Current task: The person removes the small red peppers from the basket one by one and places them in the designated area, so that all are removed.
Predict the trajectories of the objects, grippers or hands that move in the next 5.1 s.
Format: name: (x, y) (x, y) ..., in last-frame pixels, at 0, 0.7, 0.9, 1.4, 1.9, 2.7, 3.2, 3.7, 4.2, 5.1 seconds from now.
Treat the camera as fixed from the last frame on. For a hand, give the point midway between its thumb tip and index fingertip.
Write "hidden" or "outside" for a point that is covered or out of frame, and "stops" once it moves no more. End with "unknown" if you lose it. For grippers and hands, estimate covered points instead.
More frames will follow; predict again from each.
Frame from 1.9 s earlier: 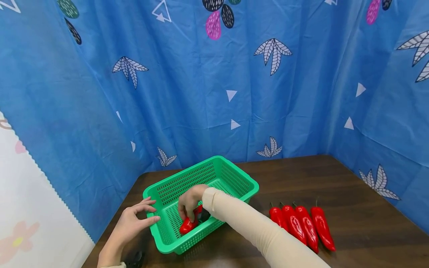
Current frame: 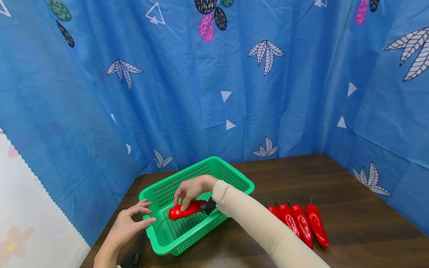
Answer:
small red pepper: (186, 210) (188, 194) (188, 192) (199, 184) (227, 187) (283, 196) (319, 199) (333, 207) (330, 220) (328, 222)
right hand: (176, 212) (177, 190) (178, 187) (192, 175) (222, 177) (281, 185) (320, 189) (338, 197) (333, 209) (328, 211)

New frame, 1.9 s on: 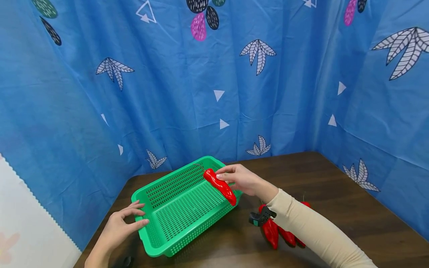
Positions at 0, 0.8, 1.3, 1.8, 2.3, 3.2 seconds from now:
small red pepper: (221, 186) (275, 194) (310, 196) (324, 204) (322, 216) (319, 219)
right hand: (215, 177) (273, 183) (311, 186) (329, 194) (324, 205) (319, 207)

